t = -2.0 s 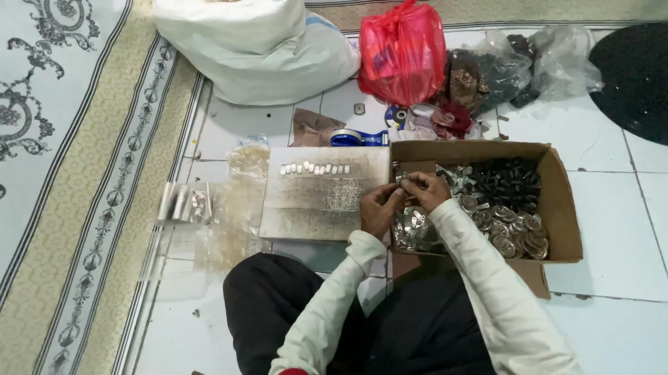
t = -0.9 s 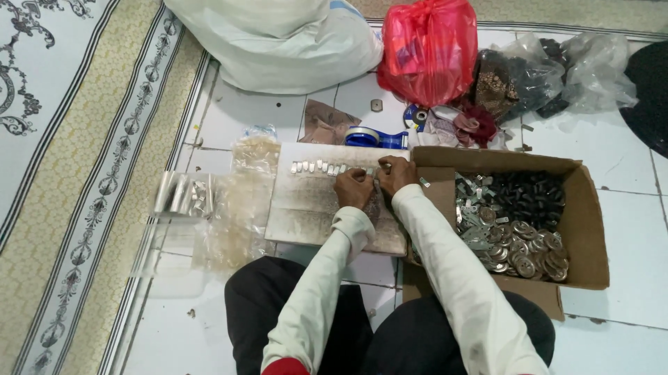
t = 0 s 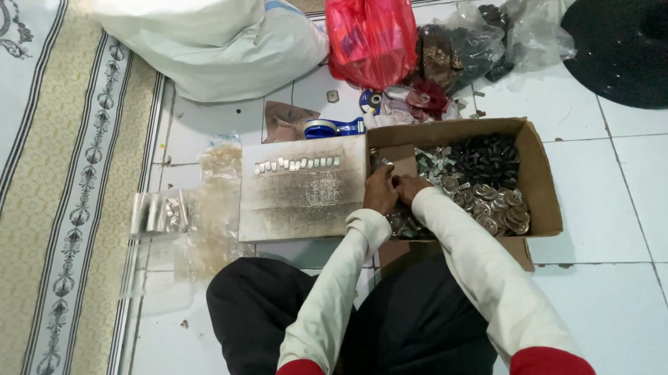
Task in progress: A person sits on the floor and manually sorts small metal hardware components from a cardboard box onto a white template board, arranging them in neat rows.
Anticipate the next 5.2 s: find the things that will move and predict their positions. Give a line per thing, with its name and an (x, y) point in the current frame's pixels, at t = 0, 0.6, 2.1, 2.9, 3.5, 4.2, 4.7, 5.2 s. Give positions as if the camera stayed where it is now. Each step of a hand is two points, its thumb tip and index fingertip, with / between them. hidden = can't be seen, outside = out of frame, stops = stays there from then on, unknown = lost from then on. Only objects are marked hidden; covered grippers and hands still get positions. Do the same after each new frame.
left hand: (390, 184)/(392, 166) (386, 180)/(391, 166) (389, 172)/(392, 165) (391, 170)/(390, 164) (389, 170)/(388, 166) (383, 169)/(386, 167) stops
right hand: (403, 191)/(403, 192) (402, 195)/(401, 193) (393, 173)/(394, 164) (391, 173)/(394, 161) (392, 172)/(393, 160) (398, 165)/(400, 156) (397, 177)/(394, 157) (394, 170)/(396, 162)

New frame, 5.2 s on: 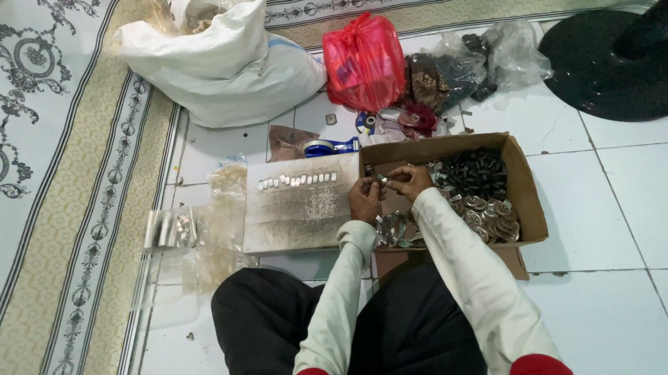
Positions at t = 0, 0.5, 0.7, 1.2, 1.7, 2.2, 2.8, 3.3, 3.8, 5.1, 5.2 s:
small silver rectangular clip: hidden (378, 183) (372, 183) (264, 200) stops
small silver rectangular clip: hidden hidden (381, 179) (289, 190) (269, 193) stops
left hand: (376, 183)/(378, 180) (379, 184)/(379, 179) (376, 182)/(376, 180) (264, 203)/(262, 201) (260, 199)/(260, 199) (253, 198)/(252, 197) (389, 206)/(391, 191) (377, 183)/(384, 169) (375, 183)/(382, 169) (391, 182)/(391, 176) (389, 181)/(390, 177)
right hand: (387, 184)/(388, 176) (386, 180)/(386, 176) (382, 179)/(384, 175) (287, 192)/(292, 189) (269, 193)/(271, 188) (282, 183)/(286, 179) (400, 206)/(398, 196) (388, 208)/(388, 208) (389, 215)/(386, 205) (391, 189)/(393, 188) (389, 190)/(390, 185)

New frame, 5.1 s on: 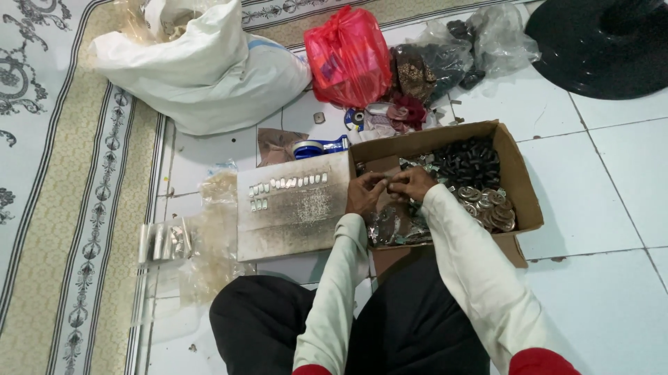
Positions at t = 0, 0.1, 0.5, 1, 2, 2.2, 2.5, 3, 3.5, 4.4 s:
small silver rectangular clip: hidden hidden (377, 177) (376, 175) (318, 184) (282, 197) (273, 202) stops
small silver rectangular clip: hidden hidden (386, 176) (387, 178) (346, 188) (303, 195) (283, 194) (280, 198) stops
left hand: (386, 180)/(386, 174) (384, 180)/(385, 175) (382, 178)/(380, 171) (377, 174)/(375, 170) (320, 185)/(316, 179) (283, 200)/(279, 193) (273, 205)/(270, 202) (269, 205)/(267, 201) (273, 209)/(267, 203) (360, 194)/(369, 174)
right hand: (387, 188)/(389, 185) (385, 188)/(386, 183) (382, 185)/(386, 173) (384, 180)/(384, 177) (341, 193)/(342, 190) (298, 202)/(301, 195) (279, 198)/(279, 191) (279, 199)/(277, 191) (285, 206)/(278, 194) (384, 200)/(375, 187)

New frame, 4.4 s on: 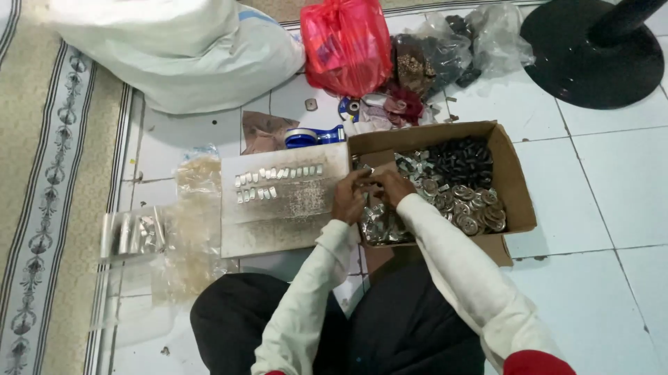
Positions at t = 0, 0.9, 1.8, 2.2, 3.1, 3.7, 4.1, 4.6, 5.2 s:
small silver rectangular clip: hidden hidden hidden hidden (373, 174) (370, 170) (362, 167) (304, 192) (279, 201)
small silver rectangular clip: hidden hidden hidden hidden hidden (378, 165) (377, 167) (311, 191) (297, 186)
left hand: (360, 190)/(370, 170) (356, 180)/(365, 160) (373, 169)/(370, 166) (367, 171)/(366, 171) (370, 171)/(371, 170) (377, 177)/(369, 165) (372, 175)/(361, 163) (310, 200)/(301, 189) (278, 204)/(280, 199)
right hand: (380, 197)/(371, 183) (368, 191)/(373, 193) (377, 169)/(379, 168) (378, 169)/(381, 168) (378, 180)/(378, 175) (378, 171)/(378, 167) (375, 175)/(376, 165) (314, 201)/(317, 198) (298, 193)/(301, 197)

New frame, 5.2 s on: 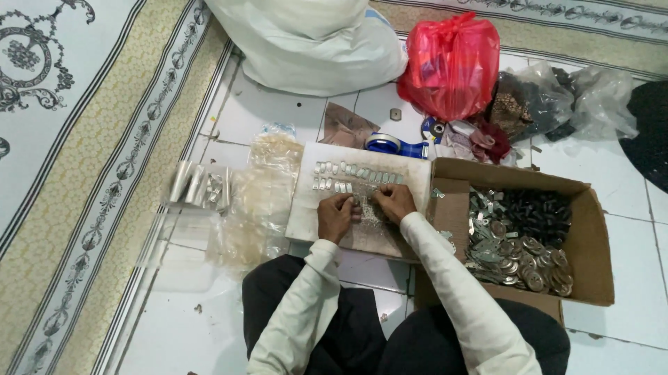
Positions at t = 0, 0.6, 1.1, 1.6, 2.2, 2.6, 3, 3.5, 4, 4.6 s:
left hand: (358, 201)/(358, 196) (358, 189)/(357, 187) (353, 191)/(352, 187) (422, 241)/(429, 234) (443, 213)/(454, 195) (434, 204)/(445, 193) (431, 205)/(441, 191) (457, 199)/(453, 194) (453, 199)/(447, 194) (447, 200)/(447, 196)
right hand: (373, 196)/(374, 200) (368, 187)/(368, 189) (371, 192)/(374, 187) (449, 215)/(447, 204) (439, 219)/(434, 206) (433, 217)/(430, 215) (433, 216)/(433, 215) (443, 197)/(442, 192) (446, 197)/(446, 196) (446, 204)/(447, 197)

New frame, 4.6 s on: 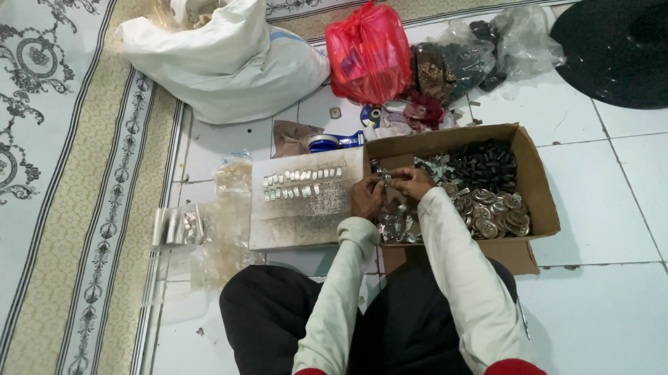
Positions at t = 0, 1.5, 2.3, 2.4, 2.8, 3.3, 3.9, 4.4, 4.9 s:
small silver rectangular clip: (381, 181) (371, 180) (329, 186) (329, 186) (321, 184) (327, 184) stops
small silver rectangular clip: (387, 179) (380, 174) (338, 183) (335, 185) (337, 181) (332, 181) stops
left hand: (382, 181)/(384, 177) (374, 177)/(377, 175) (322, 191)/(328, 189) (323, 193)/(329, 188) (320, 186)/(322, 178) (322, 186)/(323, 180) (344, 197)/(345, 191) (385, 188)/(389, 176) (388, 181)/(390, 179)
right hand: (388, 184)/(389, 177) (378, 174)/(381, 173) (332, 184)/(335, 176) (328, 189)/(331, 180) (331, 183)/(334, 173) (331, 185)/(329, 177) (368, 160)/(369, 154) (414, 189)/(410, 182) (409, 198)/(409, 193)

